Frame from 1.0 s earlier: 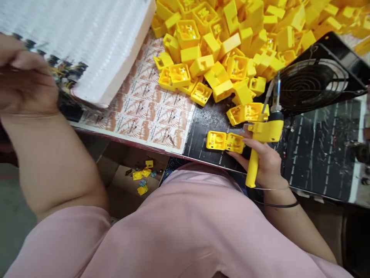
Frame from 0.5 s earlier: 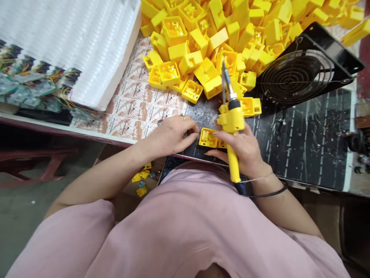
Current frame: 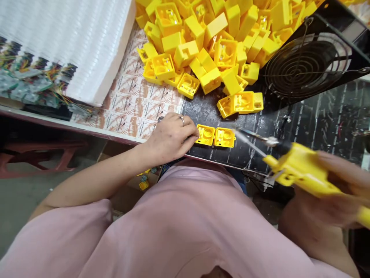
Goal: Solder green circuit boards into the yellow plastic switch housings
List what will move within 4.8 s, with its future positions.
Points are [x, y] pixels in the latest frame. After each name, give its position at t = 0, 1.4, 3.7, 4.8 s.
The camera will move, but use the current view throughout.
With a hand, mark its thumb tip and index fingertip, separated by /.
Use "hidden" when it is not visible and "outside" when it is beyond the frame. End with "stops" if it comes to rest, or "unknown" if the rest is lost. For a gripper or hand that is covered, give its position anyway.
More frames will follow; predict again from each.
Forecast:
yellow soldering gun: hidden [253, 161] [235, 157] hidden
left hand: [196, 133]/[194, 138] [194, 132]/[190, 137] [195, 127]/[192, 130] [140, 90]/[142, 90]

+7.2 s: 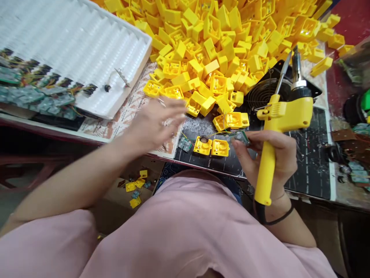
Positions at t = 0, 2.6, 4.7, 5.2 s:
yellow soldering gun: [283, 116] [248, 169] hidden [291, 139]
left hand: [181, 117]/[187, 111] [208, 139]/[204, 141] [207, 147]/[202, 151] [202, 155]/[213, 138]
right hand: [232, 144]/[251, 135] [249, 180]/[257, 187] unknown

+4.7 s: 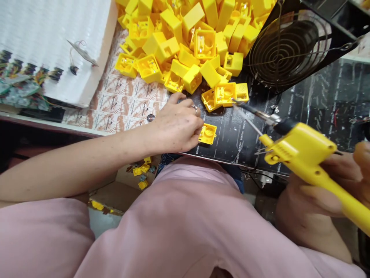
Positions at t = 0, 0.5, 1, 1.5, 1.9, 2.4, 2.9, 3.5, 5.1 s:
yellow soldering gun: hidden [303, 114] [266, 60] [268, 116] [250, 114] [237, 117] [215, 111] [238, 118] [209, 101]
yellow switch housing: hidden [187, 131] [100, 166] hidden hidden hidden hidden hidden hidden
yellow switch housing: [208, 134] [205, 133] [122, 166] hidden hidden hidden hidden hidden hidden
yellow switch housing: [210, 100] [210, 100] [210, 100] [198, 126] [196, 131] [191, 130] stops
yellow switch housing: [225, 94] [225, 94] [224, 99] [228, 131] [220, 132] [217, 137] [209, 134] [212, 133] [206, 134]
green circuit board with wires: [82, 53] [82, 53] [82, 53] [82, 53] [82, 53] [82, 53] [153, 122] [149, 133] hidden
left hand: [195, 131]/[190, 136] [189, 141]/[200, 121] [149, 122]/[155, 118] [180, 118]/[184, 124] [200, 141]/[202, 125] [78, 43]/[86, 30] [139, 117]/[153, 120] [148, 119]/[151, 120] [178, 133]/[181, 136]

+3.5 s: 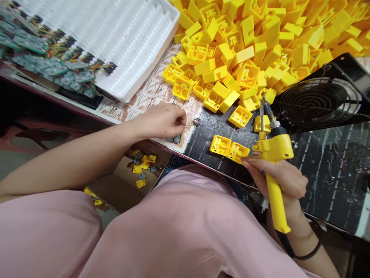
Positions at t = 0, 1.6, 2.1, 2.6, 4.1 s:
yellow soldering gun: [274, 149] [256, 130] hidden hidden [275, 170]
left hand: [179, 126]/[179, 127] [214, 148]/[214, 150] [206, 131]/[204, 134] [210, 136]/[208, 137] [218, 136]/[211, 136]
right hand: [243, 158]/[245, 161] [218, 152]/[230, 146] unknown

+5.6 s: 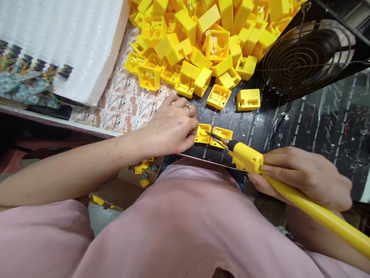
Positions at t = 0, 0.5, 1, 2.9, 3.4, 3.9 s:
yellow soldering gun: [247, 158] [258, 119] [243, 117] hidden hidden [274, 154]
left hand: [191, 130]/[186, 135] [196, 133]/[199, 128] [18, 22]/[23, 43] [210, 129]/[200, 137] [205, 97]/[194, 103] [205, 122]/[202, 126]
right hand: [262, 176]/[263, 177] [237, 145]/[233, 129] [214, 144]/[219, 126] unknown

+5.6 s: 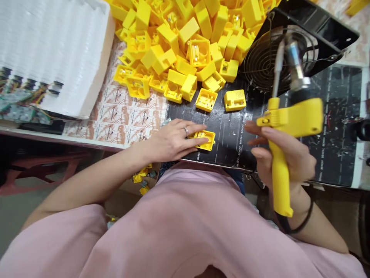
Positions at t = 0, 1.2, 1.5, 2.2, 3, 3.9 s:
yellow soldering gun: [290, 120] [224, 94] [219, 108] [215, 122] [209, 113] [237, 115]
yellow switch housing: [206, 100] [183, 135] [186, 134] [186, 140] stops
yellow switch housing: [235, 100] [211, 118] [207, 128] [204, 143] [197, 141] [194, 144]
green circuit board with wires: hidden hidden hidden hidden [58, 95] [189, 133]
left hand: [195, 148]/[205, 140] [195, 139]/[192, 116] [188, 140]/[192, 127] [118, 106]/[128, 113] [39, 48]/[36, 58] [174, 119]/[179, 118]
right hand: [246, 148]/[252, 128] [210, 124]/[205, 112] [213, 137]/[201, 130] [197, 149]/[198, 136] [186, 149]/[188, 130] [192, 140]/[201, 137]

